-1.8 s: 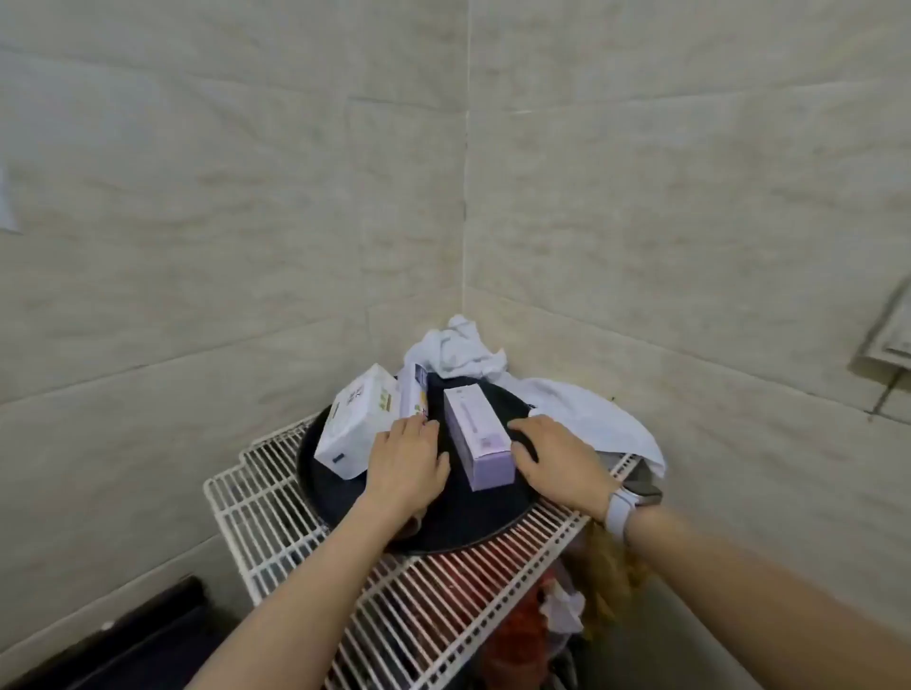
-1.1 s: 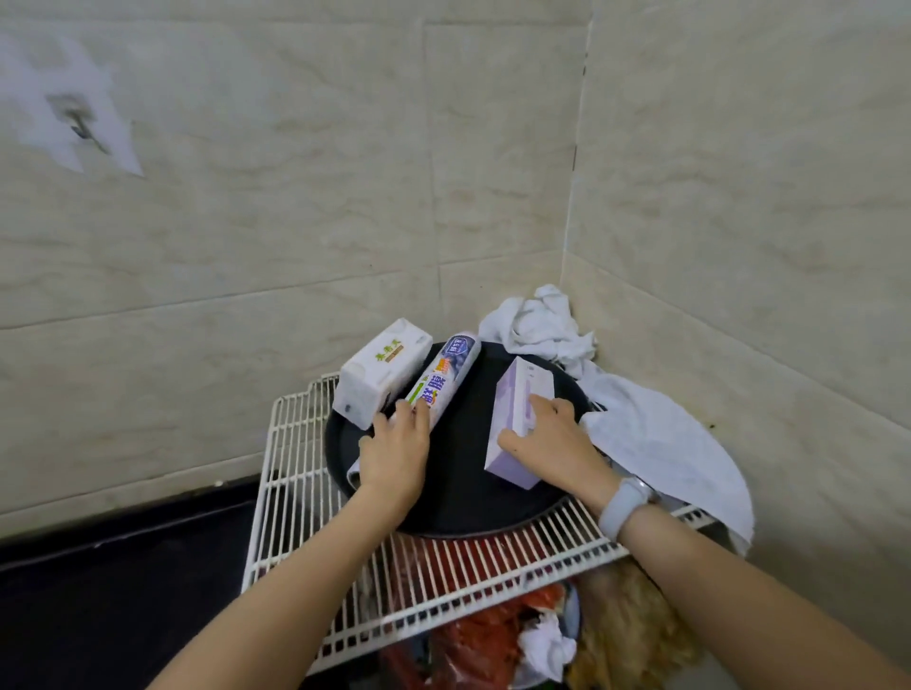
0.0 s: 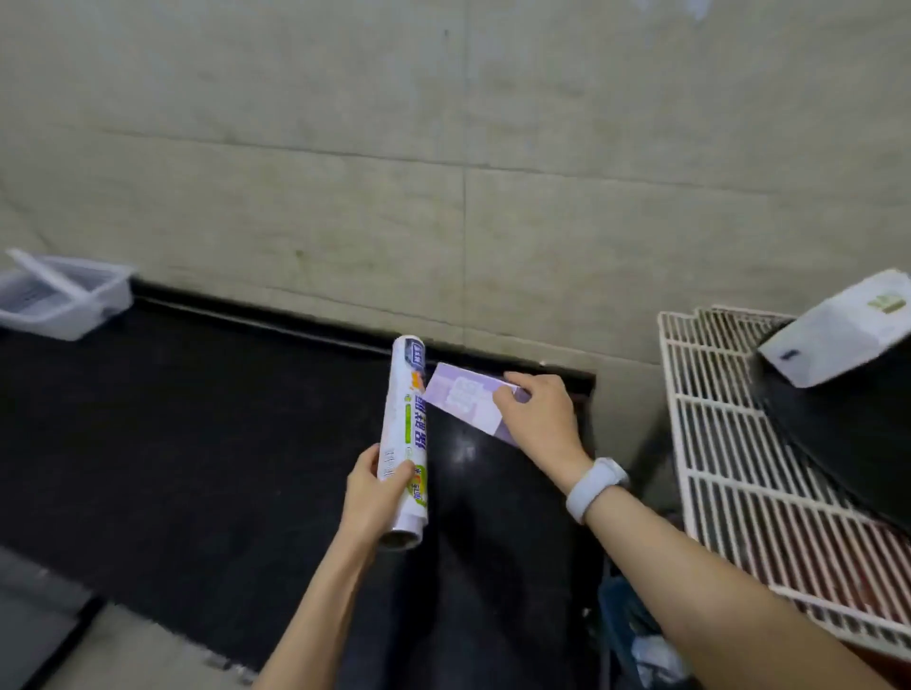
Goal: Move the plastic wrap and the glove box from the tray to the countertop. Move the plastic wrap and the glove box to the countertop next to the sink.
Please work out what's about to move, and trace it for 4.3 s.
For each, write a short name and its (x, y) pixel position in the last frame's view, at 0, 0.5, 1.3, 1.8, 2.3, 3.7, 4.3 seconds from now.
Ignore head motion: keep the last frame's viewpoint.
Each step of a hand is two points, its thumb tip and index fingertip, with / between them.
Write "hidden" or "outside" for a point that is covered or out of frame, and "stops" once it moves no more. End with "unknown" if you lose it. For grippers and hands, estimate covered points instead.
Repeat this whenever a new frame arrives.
printed plastic wrap package sleeve: (406, 441) (393, 418) (398, 409) (398, 409) (398, 409) (371, 410) (17, 661)
purple and white glove box: (473, 401) (439, 426) (457, 416) (457, 416) (457, 416) (462, 397) (154, 553)
full white tissue pack: (840, 329) (873, 327) outside outside (637, 321) (435, 468) (435, 468)
left hand: (411, 466)/(395, 444) (391, 456)/(381, 422) (726, 359)/(720, 320) (804, 413)/(794, 371) (549, 379)/(550, 359) (381, 422)/(370, 383) (56, 656)/outside
right hand: (500, 389)/(501, 373) (464, 457)/(468, 449) (791, 293)/(819, 283) outside (664, 302)/(649, 275) (466, 409)/(493, 387) (182, 557)/(194, 532)

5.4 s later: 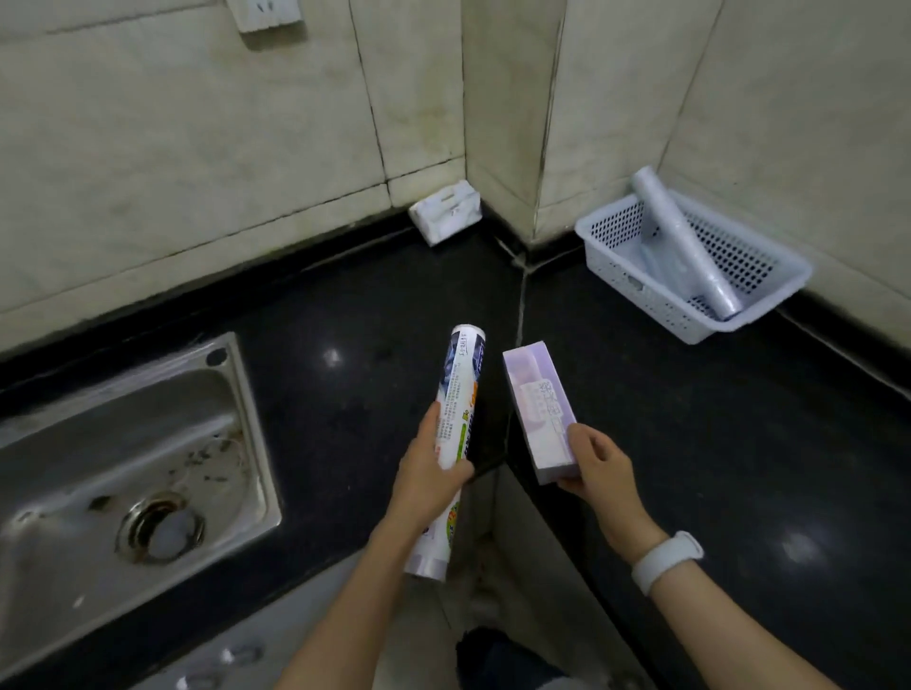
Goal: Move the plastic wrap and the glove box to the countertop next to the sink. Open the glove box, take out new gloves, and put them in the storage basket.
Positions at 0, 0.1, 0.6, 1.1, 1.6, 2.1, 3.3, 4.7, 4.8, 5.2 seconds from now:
printed plastic wrap package sleeve: (451, 444) (464, 394) (508, 301) (499, 290) stops
purple and white glove box: (541, 410) (547, 380) (572, 324) (604, 305) (629, 327) (592, 320) (600, 325) (606, 328) (611, 327) (573, 333)
rolled white glove pack: hidden hidden hidden hidden hidden hidden hidden (611, 329) (626, 318) (702, 253)
left hand: (468, 462)/(438, 395) (476, 414)/(451, 354) (514, 319)/(506, 277) (592, 332)/(613, 290) (627, 356)/(646, 305) (607, 353)/(617, 309) (594, 358)/(600, 289) (608, 344)/(620, 302) (614, 340)/(626, 301) (624, 326)/(613, 293)
right hand: (571, 428)/(563, 425) (573, 394)/(567, 393) (595, 332)/(602, 335) (635, 302)/(652, 278) (639, 336)/(662, 297) (638, 342)/(645, 305) (611, 334)/(616, 309) (629, 311)/(617, 320) (649, 300)/(639, 304) (752, 263)/(738, 263)

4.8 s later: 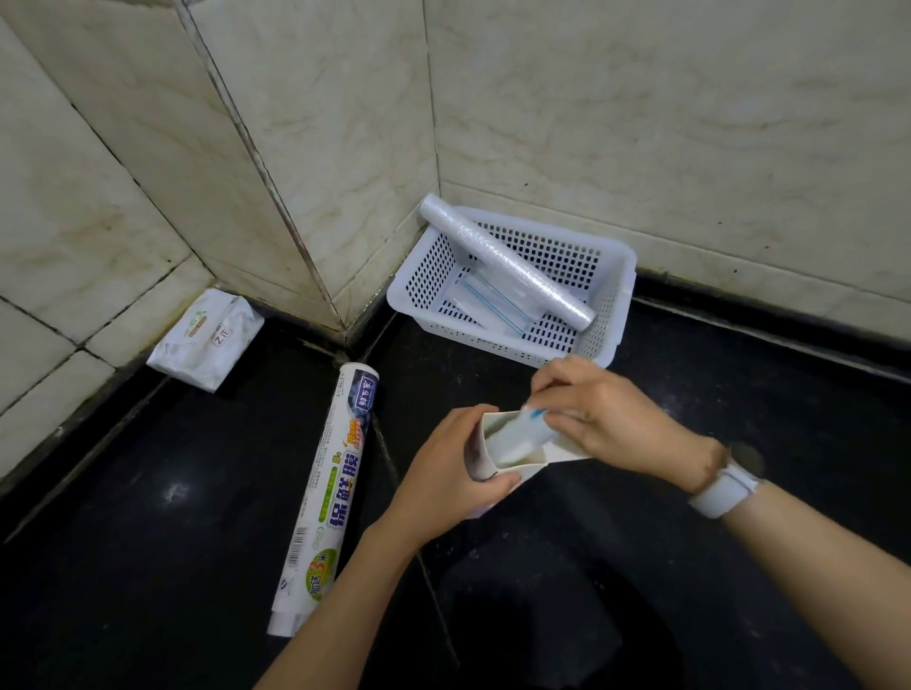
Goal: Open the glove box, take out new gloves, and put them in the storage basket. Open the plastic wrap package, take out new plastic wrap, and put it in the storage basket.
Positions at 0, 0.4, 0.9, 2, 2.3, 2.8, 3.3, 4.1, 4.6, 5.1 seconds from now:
printed plastic wrap package sleeve: (327, 495) (327, 495) (327, 495) (325, 476) (309, 504) (420, 503) (440, 448) (380, 454) stops
purple and white glove box: (505, 452) (456, 446) (467, 456) (466, 458) (463, 460) (476, 455) stops
thick white plastic wrap roll: hidden hidden hidden hidden hidden hidden (506, 483) (520, 206) (492, 266) (492, 261)
rolled white glove pack: (518, 437) (549, 298) (468, 321) stops
left hand: (519, 474)/(505, 409) (510, 416)/(473, 366) (446, 335)/(429, 315) (347, 521)/(299, 463) (334, 533)/(308, 481) (420, 521)/(419, 471) (420, 453)/(424, 465) (426, 313)/(414, 282) (445, 314)/(440, 303) (446, 316)/(433, 292)
right hand: (538, 414)/(523, 411) (606, 297)/(591, 298) (516, 329)/(520, 334) (449, 479)/(437, 470) (424, 465)/(419, 452) (435, 463)/(413, 465) (491, 433)/(484, 422) (490, 191)/(516, 166) (477, 275)/(492, 249) (538, 304)/(537, 276)

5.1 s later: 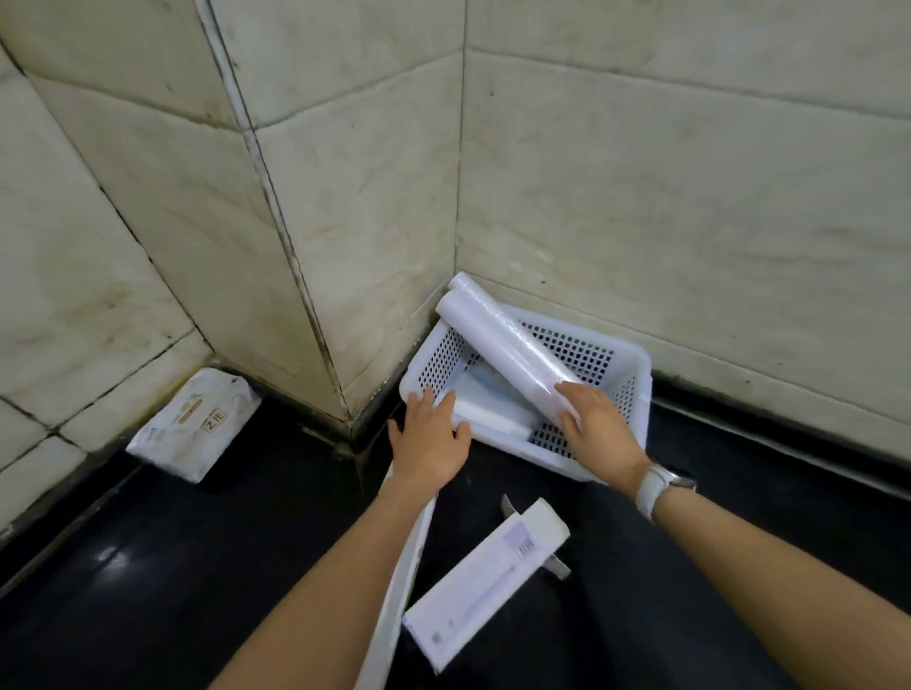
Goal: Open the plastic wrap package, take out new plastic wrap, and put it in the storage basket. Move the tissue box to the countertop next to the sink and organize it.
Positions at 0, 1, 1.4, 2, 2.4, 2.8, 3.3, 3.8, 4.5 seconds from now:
full white tissue pack: hidden outside outside outside outside outside (168, 645) (90, 534) (87, 514)
left hand: (464, 418)/(449, 388) outside outside outside outside outside outside (112, 660)/(47, 632) (130, 648)/(62, 619)
right hand: (561, 411)/(558, 379) outside outside outside outside outside outside/(116, 581) (136, 536)/(46, 542) (192, 473)/(144, 443)

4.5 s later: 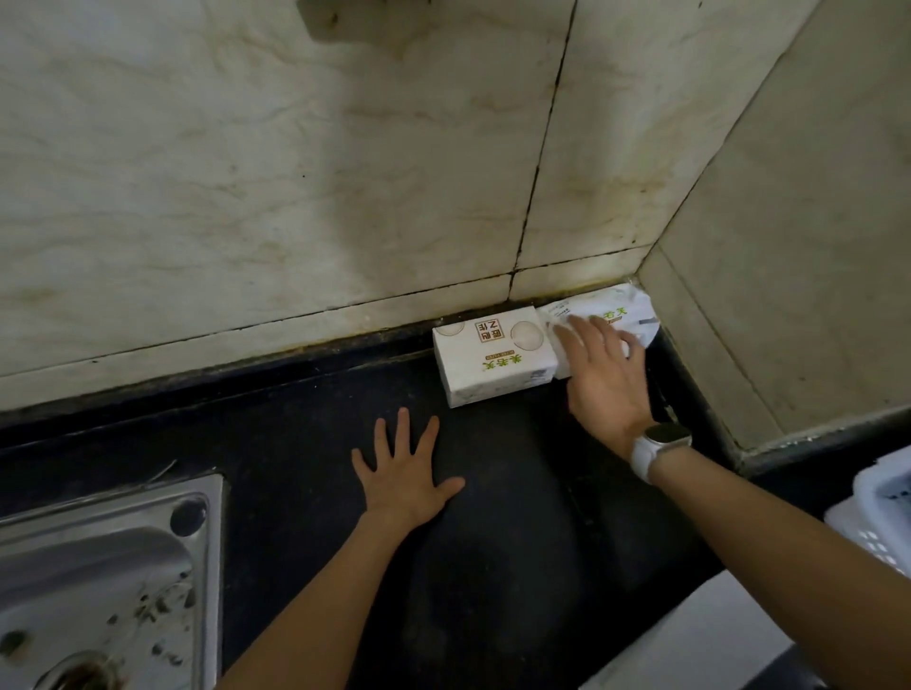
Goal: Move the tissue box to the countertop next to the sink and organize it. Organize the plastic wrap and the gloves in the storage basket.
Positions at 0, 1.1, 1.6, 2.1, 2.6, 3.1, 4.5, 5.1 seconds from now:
full white tissue pack: (494, 354) (494, 354) (494, 380) stops
crumpled white tissue pack: (604, 322) (502, 346) (490, 327) stops
left hand: (463, 476)/(433, 411) (439, 404)/(407, 367) (468, 361)/(439, 332) (507, 535)/(496, 488) outside outside outside outside
right hand: (581, 385)/(565, 331) (514, 347)/(510, 312) (533, 342)/(539, 306) (640, 512)/(619, 483) outside outside outside outside

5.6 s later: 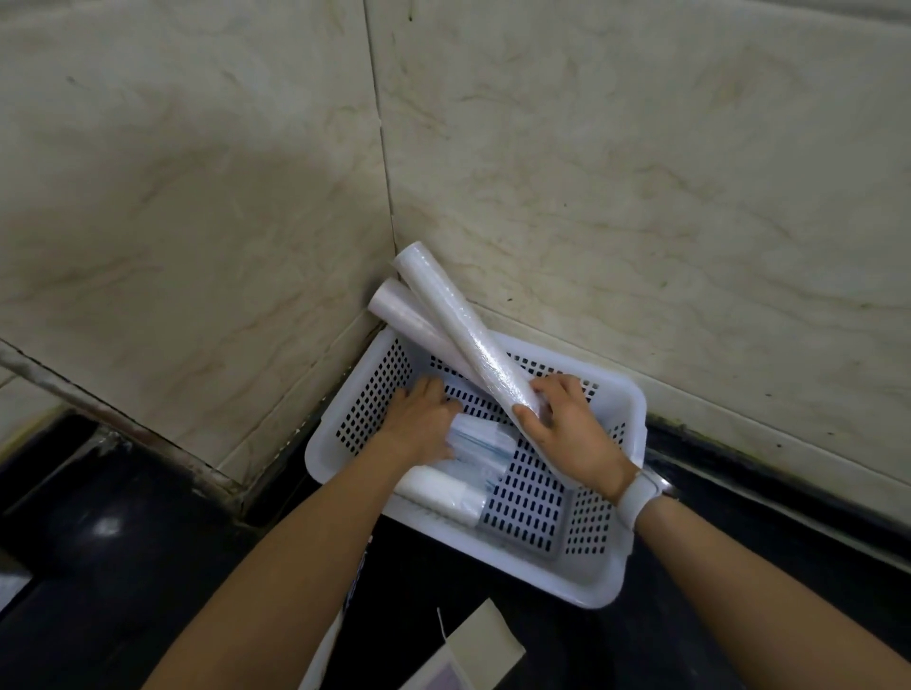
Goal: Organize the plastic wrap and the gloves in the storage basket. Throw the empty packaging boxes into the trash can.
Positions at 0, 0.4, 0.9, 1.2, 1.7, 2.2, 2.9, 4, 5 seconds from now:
printed plastic wrap package sleeve: (327, 647) (327, 647) (327, 647) (327, 647) (327, 647) (327, 647) (327, 647) outside hidden
purple and white glove box: (461, 657) (461, 657) (461, 657) (461, 657) (461, 657) (461, 657) (461, 657) outside hidden
thin shiny plastic wrap roll: (473, 341) (470, 347) (463, 396) (468, 401) (468, 401) (468, 401) (468, 401) (468, 401) hidden
clear blue-striped zip bag of gloves: (474, 444) (458, 432) (403, 392) (427, 420) (428, 444) (401, 459) (411, 471) (415, 606) hidden
left hand: (455, 451)/(457, 405) (412, 436)/(425, 415) (403, 387)/(393, 366) (426, 399)/(439, 400) (435, 426)/(418, 423) (347, 451)/(335, 416) (345, 469)/(329, 421) outside unknown
right hand: (513, 403)/(522, 381) (509, 411)/(521, 379) (511, 415)/(505, 391) (462, 423)/(454, 398) (439, 460)/(436, 424) (437, 445)/(422, 411) (456, 482)/(417, 458) outside unknown

